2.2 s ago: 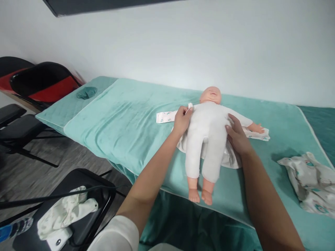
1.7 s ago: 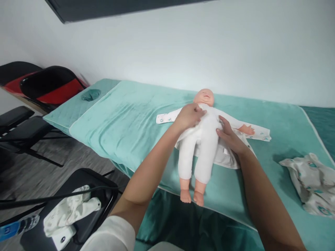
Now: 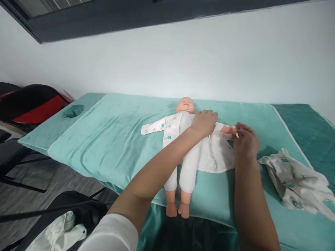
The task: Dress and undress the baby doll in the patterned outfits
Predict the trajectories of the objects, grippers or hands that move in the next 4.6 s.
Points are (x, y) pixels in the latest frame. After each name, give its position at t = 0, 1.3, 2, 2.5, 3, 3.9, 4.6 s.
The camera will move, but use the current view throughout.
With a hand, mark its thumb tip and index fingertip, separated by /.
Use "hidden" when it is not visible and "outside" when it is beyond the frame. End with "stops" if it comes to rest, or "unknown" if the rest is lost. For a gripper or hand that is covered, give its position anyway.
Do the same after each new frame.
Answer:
white patterned baby shirt: (202, 139) (203, 138) (188, 133) (182, 135) (183, 135) (180, 136) (178, 134)
left hand: (214, 124)/(214, 120) (212, 124)/(212, 122) (182, 115)/(187, 115) (161, 144)/(164, 140) (161, 157)/(162, 157) (164, 132)/(168, 133) (164, 132)/(170, 130)
right hand: (239, 131)/(242, 127) (240, 124)/(235, 128) (202, 147)/(197, 138) (203, 159)/(204, 146) (203, 158)/(206, 151) (187, 125)/(192, 126) (179, 141)/(177, 138)

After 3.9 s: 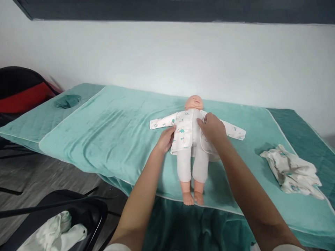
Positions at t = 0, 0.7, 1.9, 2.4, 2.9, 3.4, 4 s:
baby doll: (194, 138) (193, 138) (194, 138) (194, 138) (200, 130) stops
white patterned baby shirt: (193, 130) (193, 128) (195, 130) (196, 130) (201, 122) stops
left hand: (177, 126)/(180, 127) (177, 126)/(182, 125) (177, 127)/(182, 126) (179, 123)/(186, 124) (187, 115)/(192, 116) (176, 112)/(183, 111) (158, 112)/(163, 107)
right hand: (200, 120)/(204, 121) (197, 134)/(194, 131) (205, 112)/(205, 109) (213, 127)/(212, 135) (215, 120)/(216, 122) (224, 118)/(221, 116) (248, 118)/(244, 116)

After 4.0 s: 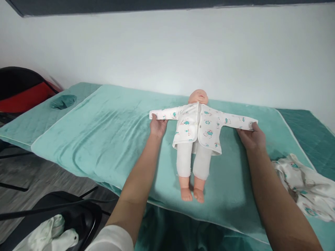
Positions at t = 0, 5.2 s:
baby doll: (197, 134) (197, 151)
white patterned baby shirt: (198, 125) (199, 161)

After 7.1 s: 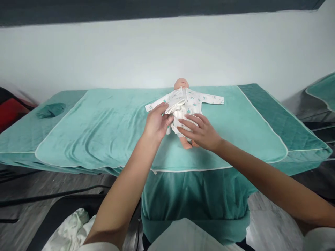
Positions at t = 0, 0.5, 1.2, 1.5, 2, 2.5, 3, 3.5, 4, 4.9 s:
white patterned baby pants: (179, 117) (184, 102) (190, 121) (183, 122) (182, 131) (185, 129) (185, 123) (186, 123) (192, 139) (193, 141)
left hand: (169, 105)/(166, 102) (178, 102)/(177, 94) (186, 104)/(177, 99) (181, 79)/(173, 82) (191, 114)/(186, 113) (192, 121)/(183, 126) (187, 107)/(187, 109) (189, 114)/(190, 113) (197, 127)/(197, 128) (201, 142)/(202, 135)
right hand: (188, 131)/(181, 131) (185, 83)/(190, 90) (203, 86)/(197, 85) (190, 109)/(186, 93) (188, 96)/(190, 94) (191, 92)/(184, 106) (188, 98)/(183, 103) (190, 105)/(184, 110) (197, 131)/(193, 131) (202, 126)/(199, 128)

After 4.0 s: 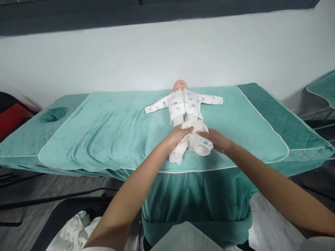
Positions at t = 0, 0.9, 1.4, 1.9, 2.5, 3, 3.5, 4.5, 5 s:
baby doll: (185, 112) (185, 112) (185, 112) (185, 112) (185, 103) stops
white patterned baby pants: (191, 139) (193, 141) (192, 132) (195, 130) (191, 120) (189, 122) stops
left hand: (196, 128)/(196, 129) (199, 142)/(201, 136) (198, 122)/(196, 120) (200, 117)/(197, 114) (189, 107)/(188, 104) (183, 112)/(180, 108) (179, 110)/(179, 110) (180, 109)/(178, 110) (189, 115)/(182, 108)
right hand: (195, 132)/(192, 132) (201, 126)/(199, 128) (204, 119)/(199, 122) (207, 116)/(199, 117) (200, 104)/(201, 107) (196, 107)/(196, 106) (181, 115)/(186, 113) (185, 110)/(186, 110) (184, 108)/(184, 109)

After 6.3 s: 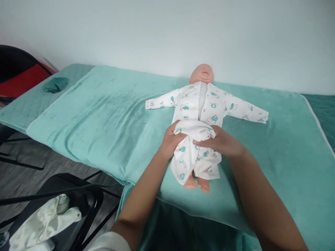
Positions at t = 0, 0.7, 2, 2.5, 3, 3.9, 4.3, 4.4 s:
white patterned baby pants: (194, 150) (207, 155) (212, 181) (206, 178) (204, 176) (202, 173) (195, 173) (193, 168)
left hand: (191, 132)/(188, 129) (201, 151)/(198, 143) (209, 209)/(207, 199) (188, 190)/(191, 191) (185, 186)/(186, 184) (176, 167)/(178, 166) (170, 149)/(172, 147) (171, 144)/(172, 144)
right hand: (192, 144)/(189, 137) (197, 144)/(196, 141) (202, 157)/(197, 156) (200, 158)/(198, 158) (201, 156)/(198, 157) (197, 160)/(200, 158) (195, 164)/(193, 155) (194, 160)/(193, 154)

